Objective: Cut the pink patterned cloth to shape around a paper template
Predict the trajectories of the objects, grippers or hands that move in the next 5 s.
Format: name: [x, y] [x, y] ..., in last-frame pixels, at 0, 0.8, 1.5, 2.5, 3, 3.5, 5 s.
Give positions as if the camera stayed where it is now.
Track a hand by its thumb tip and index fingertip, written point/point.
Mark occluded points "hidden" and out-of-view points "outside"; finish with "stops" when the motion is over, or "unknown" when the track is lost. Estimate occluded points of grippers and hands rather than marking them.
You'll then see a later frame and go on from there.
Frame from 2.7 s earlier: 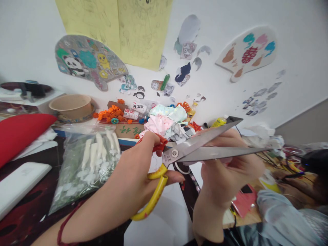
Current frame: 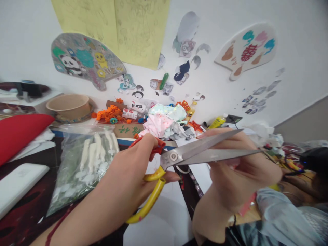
large scissors with yellow and red handles: [173, 156] [172, 158] [170, 158] [149, 132] [136, 129] [138, 136] [131, 119]
pink patterned cloth with paper template: [232, 163] hidden hidden [178, 157] [169, 162] [166, 152] [166, 147]
left hand: [173, 166]/[157, 156] [174, 170]/[155, 160] [171, 167]/[155, 156] [168, 153]/[146, 142] [157, 149]/[124, 144] [158, 148]/[125, 140] [156, 148]/[122, 131]
right hand: [205, 146]/[205, 148] [204, 146]/[207, 151] [206, 147]/[207, 152] [171, 154]/[175, 146] [169, 155]/[176, 142] [135, 165]/[137, 139] [145, 145]/[153, 133]

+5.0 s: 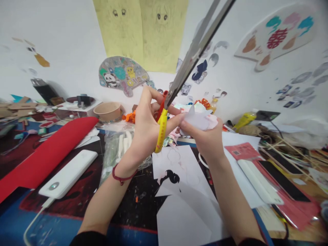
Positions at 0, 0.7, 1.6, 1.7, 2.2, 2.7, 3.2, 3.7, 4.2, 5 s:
large scissors with yellow and red handles: [172, 94] [180, 102] [206, 125] [207, 125] [208, 125] [209, 126] [210, 127] [211, 126] [209, 128] [210, 128]
pink patterned cloth with paper template: [199, 120] [234, 115] [274, 125] [274, 125] [276, 126] [275, 126] [279, 127] [281, 128] [287, 128] [294, 125]
left hand: [191, 118]/[164, 105] [196, 112]/[173, 106] [211, 135]/[194, 125] [213, 135]/[194, 126] [210, 134]/[195, 129] [212, 134]/[195, 129] [212, 135]/[195, 130] [211, 136]/[195, 132] [208, 135]/[194, 132] [207, 136]/[193, 132]
right hand: [179, 122]/[184, 114] [210, 108]/[212, 114] [240, 106]/[250, 105] [240, 107]/[250, 106] [243, 107]/[259, 96] [240, 111]/[260, 100] [244, 111]/[264, 105] [247, 108]/[260, 104] [250, 108]/[259, 107] [252, 111]/[257, 109]

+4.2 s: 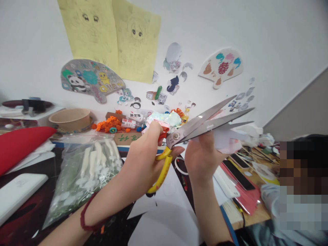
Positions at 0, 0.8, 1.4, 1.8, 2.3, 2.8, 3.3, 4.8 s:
large scissors with yellow and red handles: [175, 137] [176, 138] [166, 131] [173, 137] [175, 137] [175, 138] [177, 139] [137, 116]
pink patterned cloth with paper template: [223, 137] [228, 135] [223, 129] [222, 130] [222, 133] [221, 134] [224, 135] [188, 133]
left hand: [174, 145]/[162, 142] [173, 146]/[161, 142] [174, 140]/[155, 141] [179, 146]/[163, 141] [181, 147]/[163, 142] [179, 146]/[163, 141] [177, 147]/[163, 144] [163, 133]/[146, 128]
right hand: [200, 121]/[207, 120] [202, 123]/[206, 121] [211, 121]/[209, 125] [201, 121]/[206, 121] [201, 124]/[206, 119] [199, 124]/[204, 116] [200, 125]/[212, 123] [166, 135]/[176, 133]

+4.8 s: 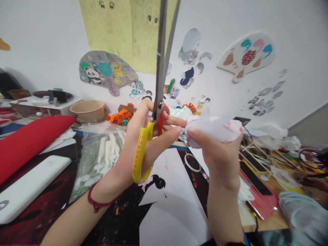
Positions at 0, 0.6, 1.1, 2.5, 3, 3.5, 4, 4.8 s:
large scissors with yellow and red handles: [158, 107] [164, 113] [149, 107] [177, 120] [172, 114] [162, 109] [157, 106] [169, 110]
pink patterned cloth with paper template: [213, 128] [211, 131] [210, 132] [240, 124] [223, 129] [192, 128] [188, 127] [223, 116]
left hand: [185, 126]/[167, 120] [191, 136]/[163, 120] [177, 117]/[154, 113] [186, 135]/[168, 123] [196, 132]/[172, 121] [186, 129]/[161, 115] [182, 125]/[154, 116] [184, 128]/[166, 117]
right hand: [187, 129]/[198, 128] [180, 135]/[197, 131] [179, 134]/[192, 132] [213, 116]/[219, 120] [193, 133]/[205, 129] [171, 139]/[180, 137] [174, 133]/[178, 137] [207, 113]/[212, 105]

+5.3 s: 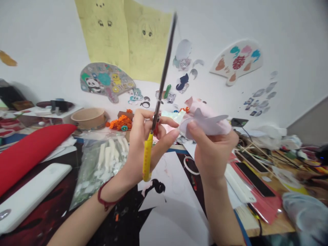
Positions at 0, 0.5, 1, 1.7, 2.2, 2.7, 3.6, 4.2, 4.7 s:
large scissors with yellow and red handles: [155, 118] [155, 117] [154, 119] [158, 115] [175, 130] [170, 126] [174, 130] [177, 130] [178, 131]
pink patterned cloth with paper template: [205, 121] [189, 128] [190, 131] [207, 128] [223, 125] [231, 129] [221, 120] [222, 119] [227, 121]
left hand: [180, 132]/[161, 123] [176, 132]/[152, 120] [177, 132]/[154, 122] [173, 130]/[153, 119] [182, 142]/[165, 131] [179, 137]/[162, 130] [177, 141]/[162, 132] [180, 140]/[164, 133] [180, 141]/[164, 134]
right hand: [187, 121]/[192, 114] [174, 126]/[179, 123] [171, 129]/[178, 130] [188, 122]/[196, 119] [202, 120]/[206, 117] [210, 119]/[218, 120] [197, 119]/[206, 116] [198, 123]/[208, 118] [203, 120]/[214, 118]

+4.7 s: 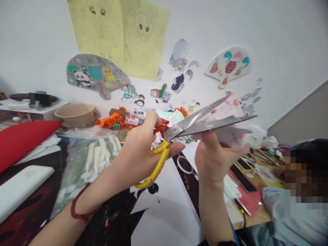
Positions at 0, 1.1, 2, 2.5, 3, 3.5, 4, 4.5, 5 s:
large scissors with yellow and red handles: [175, 131] [176, 132] [176, 132] [177, 134] [178, 136] [177, 137] [177, 138] [175, 138] [179, 139]
pink patterned cloth with paper template: [224, 123] [228, 123] [232, 124] [237, 125] [242, 125] [244, 126] [245, 127] stops
left hand: [177, 142]/[161, 134] [178, 142]/[161, 137] [178, 142]/[162, 136] [179, 145]/[162, 136] [181, 147]/[162, 136] [182, 149]/[160, 138] [182, 152]/[158, 141] [175, 153]/[160, 132] [179, 152]/[162, 135]
right hand: [201, 121]/[213, 119] [201, 121]/[216, 121] [203, 123]/[219, 121] [205, 125]/[223, 119] [208, 127]/[227, 121] [208, 130]/[230, 121] [209, 133]/[236, 124] [208, 135]/[234, 121] [208, 135]/[231, 123]

